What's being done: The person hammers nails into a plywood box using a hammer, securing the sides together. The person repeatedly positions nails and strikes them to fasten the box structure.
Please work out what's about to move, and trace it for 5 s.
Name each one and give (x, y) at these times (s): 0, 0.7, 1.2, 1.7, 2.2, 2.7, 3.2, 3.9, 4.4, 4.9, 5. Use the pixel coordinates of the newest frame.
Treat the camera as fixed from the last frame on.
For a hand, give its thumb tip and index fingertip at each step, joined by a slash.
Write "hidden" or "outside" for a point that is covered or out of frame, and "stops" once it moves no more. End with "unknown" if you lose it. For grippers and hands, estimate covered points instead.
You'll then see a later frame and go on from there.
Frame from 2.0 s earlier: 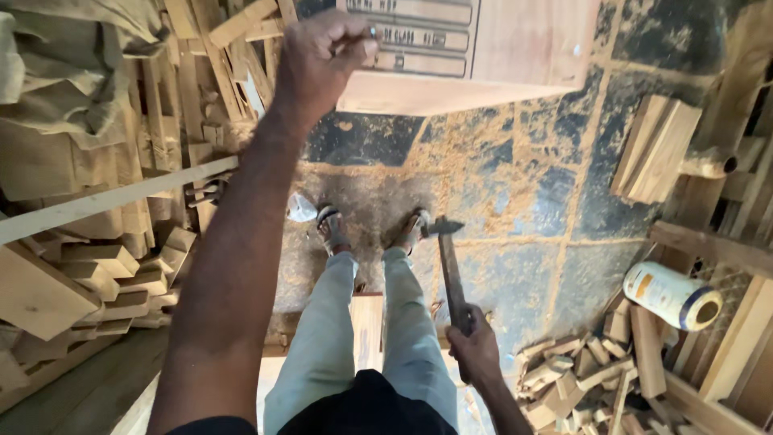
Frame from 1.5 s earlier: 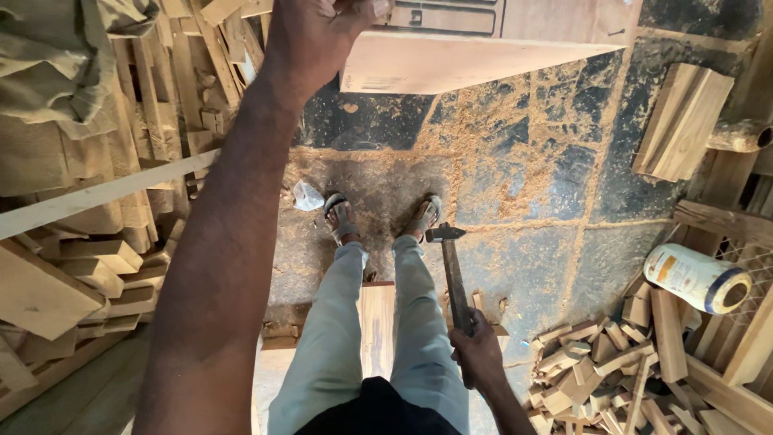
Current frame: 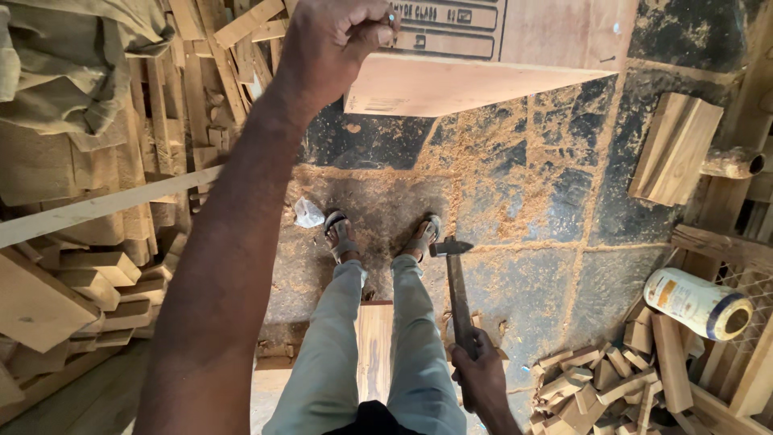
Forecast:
hammer with wooden handle: (459, 304) (466, 301) (521, 191) (447, 82) (475, 64) (579, 40) (469, 72) (517, 45) (516, 85) (537, 165) (536, 169)
small metal nail: (394, 24) (391, 20) (394, 28) (394, 28) (393, 28) (398, 29) (402, 31) (396, 37) stops
left hand: (391, 31)/(381, 29) (390, 26)/(388, 26) (392, 31)/(394, 27) (393, 35)/(392, 36) (387, 23)/(392, 25) (389, 26)/(398, 20) (399, 45)/(399, 28) (397, 43)/(399, 38) (390, 52)/(367, 8) (375, 60)/(367, 25) (373, 59)/(365, 25)
right hand: (452, 348)/(460, 333) (457, 346)/(465, 329) (486, 266)/(502, 252) (467, 164)/(491, 120) (480, 151)/(503, 113) (526, 159)/(562, 134) (478, 161)/(504, 118) (497, 153)/(512, 127) (516, 187)/(550, 148) (525, 232)/(549, 201) (524, 234)/(550, 200)

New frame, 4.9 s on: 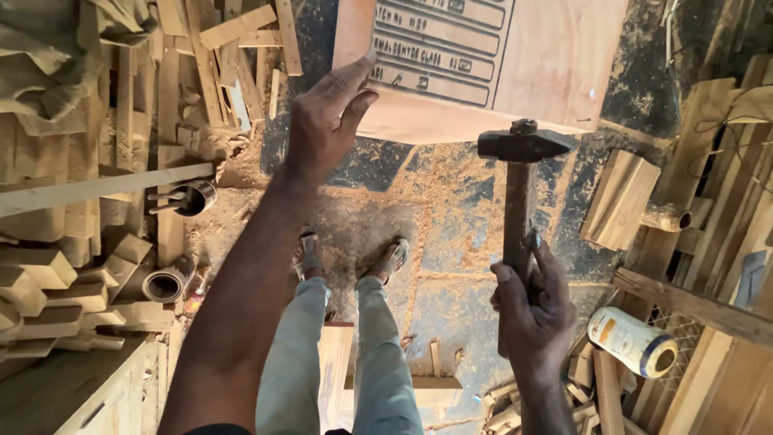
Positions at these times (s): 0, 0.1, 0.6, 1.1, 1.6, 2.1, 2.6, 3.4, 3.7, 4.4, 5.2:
hammer with wooden handle: (519, 211) (517, 214) (505, 217) (495, 161) (496, 149) (486, 188) (508, 200) (654, 164) (631, 120) (629, 120) (623, 120)
left hand: (375, 92)/(372, 59) (373, 91)/(371, 59) (375, 90)/(377, 67) (375, 90)/(378, 71) (372, 90)/(376, 74) (372, 88)/(378, 66) (373, 96)/(365, 79) (372, 85)/(360, 69) (364, 85)/(354, 80) (374, 85)/(369, 88) (365, 85)/(359, 82)
right hand: (504, 273)/(527, 246) (502, 276)/(528, 245) (494, 275)/(520, 243) (487, 236)/(514, 204) (484, 229)/(512, 194) (474, 256)/(504, 220) (489, 260)/(522, 227) (593, 184)/(653, 179) (596, 143)/(644, 131) (590, 153)/(631, 139) (585, 155)/(623, 139)

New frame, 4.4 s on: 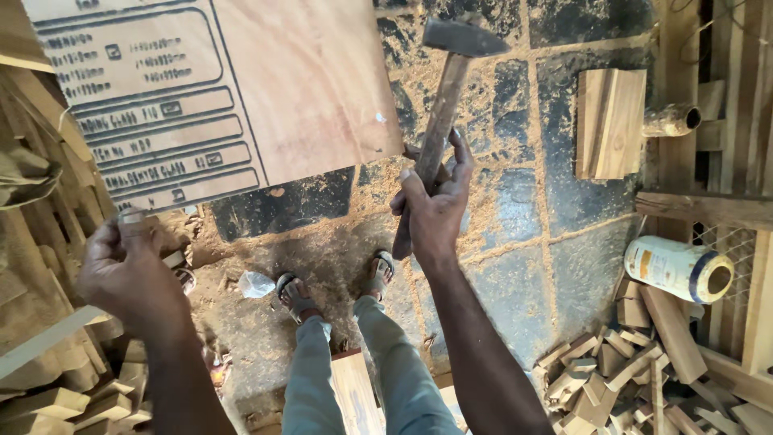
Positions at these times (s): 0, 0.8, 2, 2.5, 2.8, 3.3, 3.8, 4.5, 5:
hammer with wooden handle: (440, 121) (438, 120) (427, 133) (429, 136) (438, 168) (393, 253) (382, 273) (358, 291) (358, 292)
left hand: (134, 215)/(137, 216) (131, 215)/(129, 212) (137, 218)/(112, 214) (151, 213)/(123, 212) (150, 214)/(124, 211) (153, 214)/(130, 207) (159, 209)/(135, 205) (176, 204)/(146, 209) (157, 207)/(130, 208)
right hand: (409, 173)/(458, 135) (407, 176)/(453, 136) (399, 185)/(446, 133) (403, 182)/(449, 135) (405, 208)/(460, 164) (365, 302)/(410, 259) (355, 324)/(396, 276) (337, 341)/(373, 292) (338, 345)/(376, 294)

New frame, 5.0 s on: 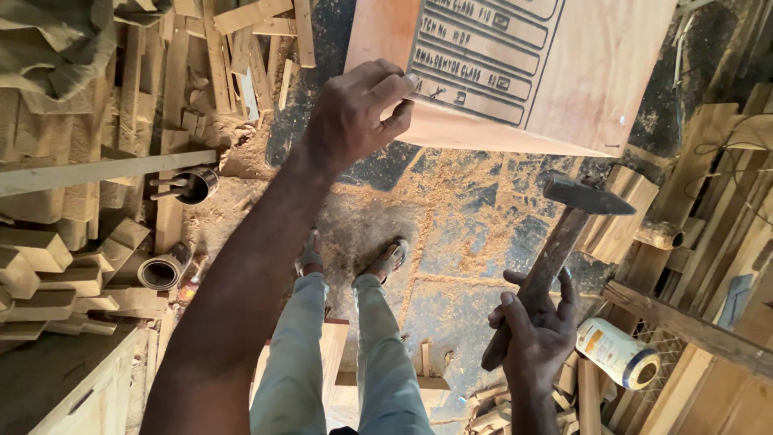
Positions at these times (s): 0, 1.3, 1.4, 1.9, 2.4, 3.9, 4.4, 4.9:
hammer with wooden handle: (553, 256) (545, 213) (544, 215) (547, 152) (697, 144) (495, 150) (494, 148) (531, 145)
left hand: (413, 99)/(408, 87) (421, 103)/(410, 88) (418, 102)/(411, 87) (413, 100)/(411, 88) (415, 95)/(409, 88) (418, 113)/(416, 101) stops
right hand: (513, 296)/(563, 265) (522, 269)/(559, 230) (522, 270)/(558, 233) (528, 233)/(569, 202) (583, 232)/(600, 233) (528, 216)/(547, 192) (511, 217)/(533, 181) (536, 229)/(551, 196)

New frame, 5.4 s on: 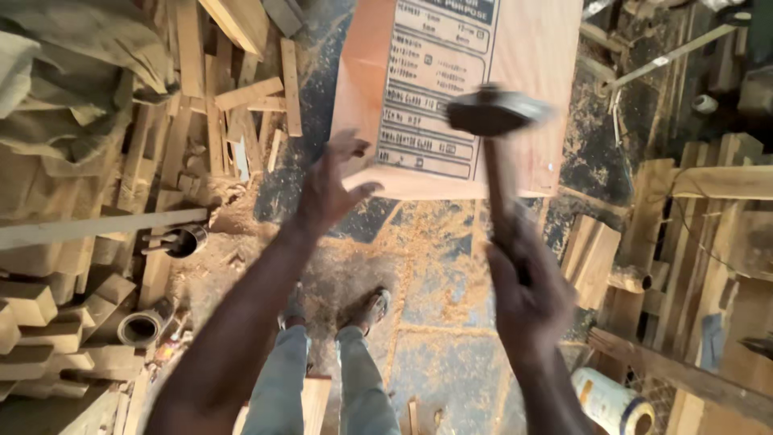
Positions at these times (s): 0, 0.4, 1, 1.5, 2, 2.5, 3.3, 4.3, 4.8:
hammer with wooden handle: (501, 179) (447, 183) (634, 253) (528, 234) (442, 208) (445, 188) (458, 221) (462, 194) (500, 184)
left hand: (378, 177)/(361, 138) (387, 176)/(378, 161) (388, 181)/(380, 169) (397, 179)/(389, 161) (398, 177)/(389, 164) (402, 175)/(392, 164) (403, 183)/(388, 172) stops
right hand: (488, 245)/(511, 218) (462, 245)/(470, 218) (493, 272)/(500, 262) (480, 261)/(501, 242) (467, 245)/(465, 239) (455, 240)/(464, 214) (463, 255)/(475, 232) (476, 243)/(483, 222) (497, 244)/(517, 222)

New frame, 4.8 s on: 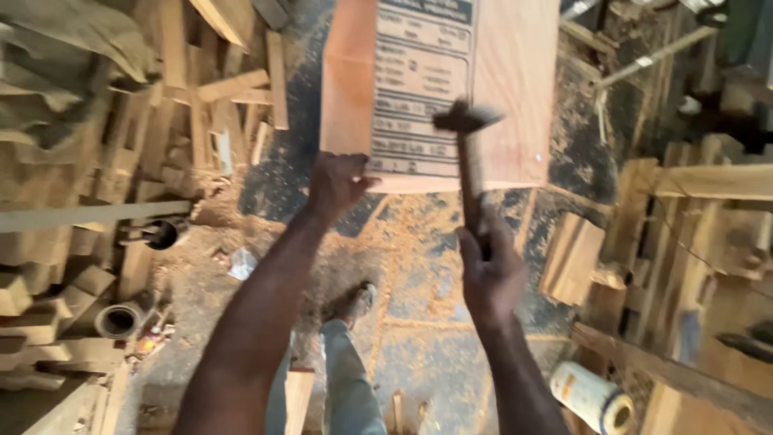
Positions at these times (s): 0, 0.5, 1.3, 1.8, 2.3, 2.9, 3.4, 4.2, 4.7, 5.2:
hammer with wooden handle: (471, 175) (441, 196) (443, 212) (471, 413) (537, 433) (567, 353) (586, 294) (624, 246) (650, 231) (654, 216)
left hand: (378, 178)/(371, 164) (383, 185)/(377, 177) (389, 191)/(373, 150) (393, 181)/(392, 156) (376, 176)/(387, 156) (405, 183)/(395, 156) (389, 172)/(389, 159) (488, 188)/(479, 161) (539, 194)/(530, 166) (524, 191)/(515, 167)
right hand: (468, 234)/(486, 212) (443, 244)/(459, 218) (437, 261)/(463, 233) (456, 412)/(471, 390) (525, 416)/(542, 394) (555, 363)/(573, 343) (580, 311)/(593, 292) (621, 264)/(625, 245) (650, 248)/(649, 229) (656, 233)/(653, 217)

